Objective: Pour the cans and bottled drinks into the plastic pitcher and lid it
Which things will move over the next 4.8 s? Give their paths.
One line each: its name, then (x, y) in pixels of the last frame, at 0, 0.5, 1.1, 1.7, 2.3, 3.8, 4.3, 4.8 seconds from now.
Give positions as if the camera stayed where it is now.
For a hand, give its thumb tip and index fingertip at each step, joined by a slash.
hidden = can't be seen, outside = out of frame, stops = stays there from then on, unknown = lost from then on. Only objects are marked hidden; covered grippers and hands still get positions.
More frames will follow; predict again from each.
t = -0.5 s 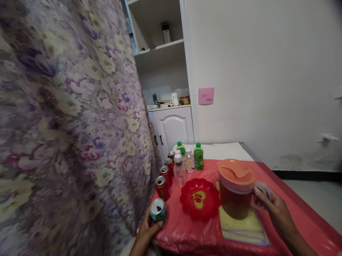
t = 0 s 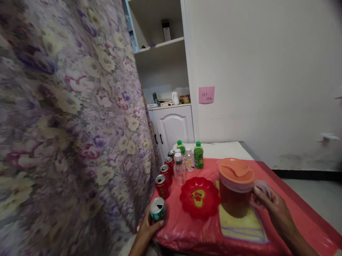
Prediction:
teal drink can: (158, 210) (157, 212) (165, 205) (187, 181) (193, 179) stops
left hand: (162, 220)/(156, 202) (162, 220)/(156, 203) (171, 214)/(164, 193) (190, 189)/(186, 171) (196, 186)/(193, 171) (197, 187)/(195, 174) stops

